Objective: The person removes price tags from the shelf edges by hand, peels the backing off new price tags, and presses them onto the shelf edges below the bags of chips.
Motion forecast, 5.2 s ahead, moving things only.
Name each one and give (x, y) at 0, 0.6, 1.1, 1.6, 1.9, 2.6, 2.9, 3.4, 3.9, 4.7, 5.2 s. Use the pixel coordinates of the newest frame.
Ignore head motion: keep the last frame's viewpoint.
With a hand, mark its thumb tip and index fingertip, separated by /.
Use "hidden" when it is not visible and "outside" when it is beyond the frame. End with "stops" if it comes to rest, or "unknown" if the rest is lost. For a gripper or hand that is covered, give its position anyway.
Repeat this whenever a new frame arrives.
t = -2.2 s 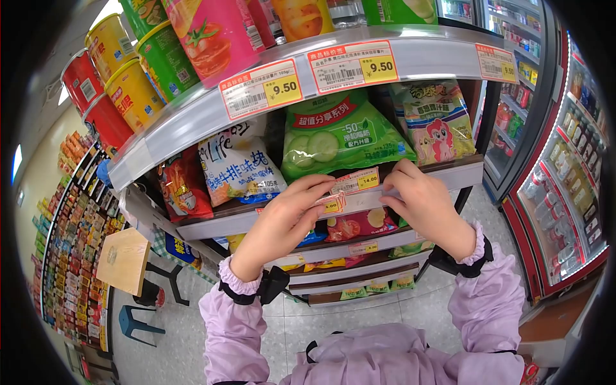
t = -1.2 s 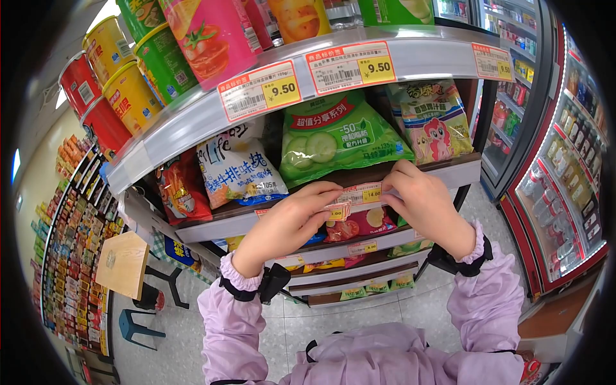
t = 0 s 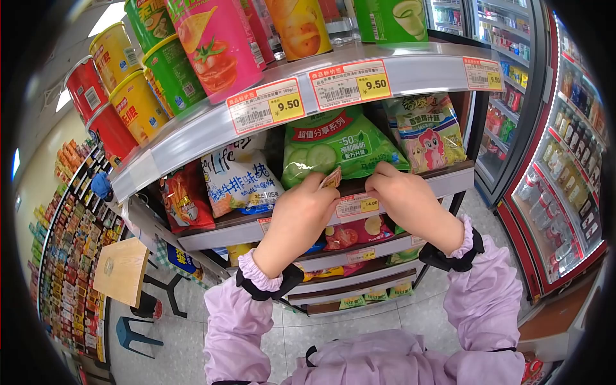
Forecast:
stack of price tags: (331, 180) (336, 183) (337, 182) (331, 241) (322, 265) (277, 290) (271, 292) (271, 295) (286, 296) (318, 294) (310, 297)
left hand: (336, 204)/(333, 198) (337, 206)/(333, 204) (336, 207)/(333, 202) (328, 249)/(338, 229) (322, 275)/(330, 239) (278, 299)/(283, 273) (270, 302)/(279, 278) (269, 303)/(278, 283) (280, 302)/(292, 283) (311, 302)/(321, 284) (306, 301)/(315, 280)
right hand: (385, 215)/(379, 192) (385, 215)/(382, 196) (382, 206)/(384, 193) (359, 238)/(361, 229) (334, 265)/(341, 262) (290, 287)/(295, 288) (283, 289)/(287, 291) (279, 293)/(284, 291) (296, 294)/(300, 289) (333, 290)/(337, 286) (349, 283)/(350, 280)

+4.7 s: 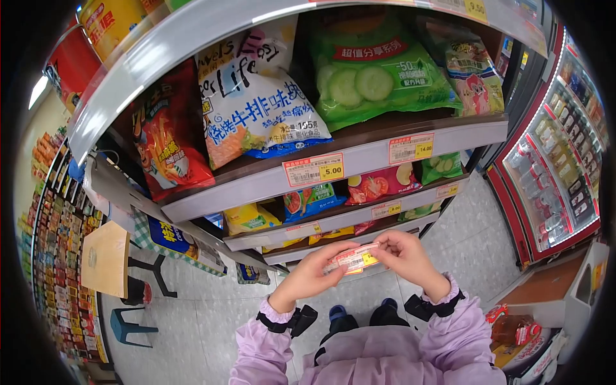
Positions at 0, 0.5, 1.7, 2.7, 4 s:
stack of price tags: (354, 259) (343, 264) (397, 267) (424, 262) (429, 264)
left hand: (348, 270)/(357, 246) (343, 270)/(350, 243) (399, 275)/(401, 240) (429, 267)/(429, 242) (432, 272)/(432, 252)
right hand: (372, 252)/(374, 247) (388, 242)/(385, 238) (416, 253)/(406, 254) (440, 247)/(435, 246) (442, 258)/(439, 254)

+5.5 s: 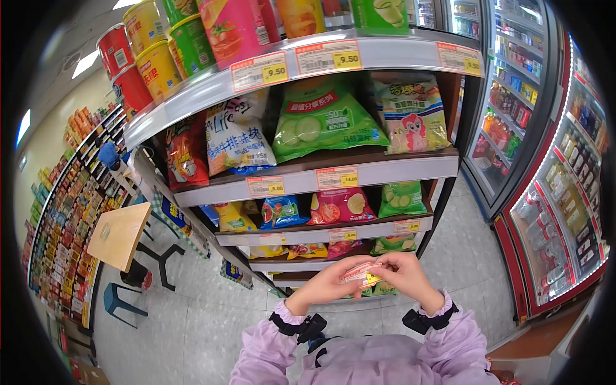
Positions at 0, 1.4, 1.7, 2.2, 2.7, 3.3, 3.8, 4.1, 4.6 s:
stack of price tags: (361, 275) (227, 228) (217, 219) (210, 205) (203, 172) (217, 162) stops
6.50 price tag: hidden (263, 236) (249, 237) (229, 224) (223, 189) (235, 175) (237, 174) stops
left hand: (362, 281)/(374, 259) (225, 238)/(235, 230) (219, 230)/(225, 222) (217, 230)/(216, 216) (210, 188)/(210, 183) (224, 175)/(222, 170) (228, 177)/(225, 172) stops
right hand: (372, 271)/(373, 268) (276, 230)/(277, 228) (262, 230)/(262, 227) (245, 217)/(247, 214) (246, 188)/(246, 183) (257, 184)/(257, 176) (252, 178)/(248, 167) (252, 175)/(251, 167) (253, 176)/(253, 174)

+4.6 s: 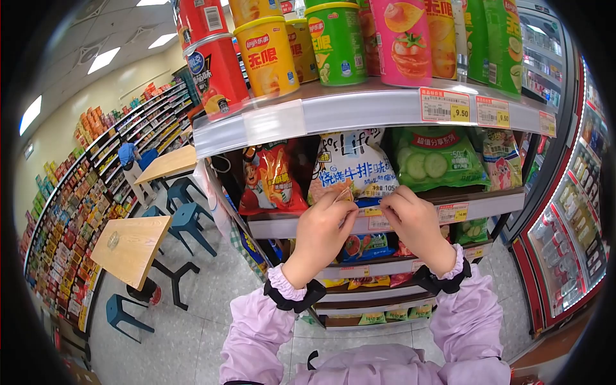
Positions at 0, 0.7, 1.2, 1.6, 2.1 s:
right hand: (385, 210)/(387, 208) (388, 225)/(390, 217) (387, 223)/(392, 217) stops

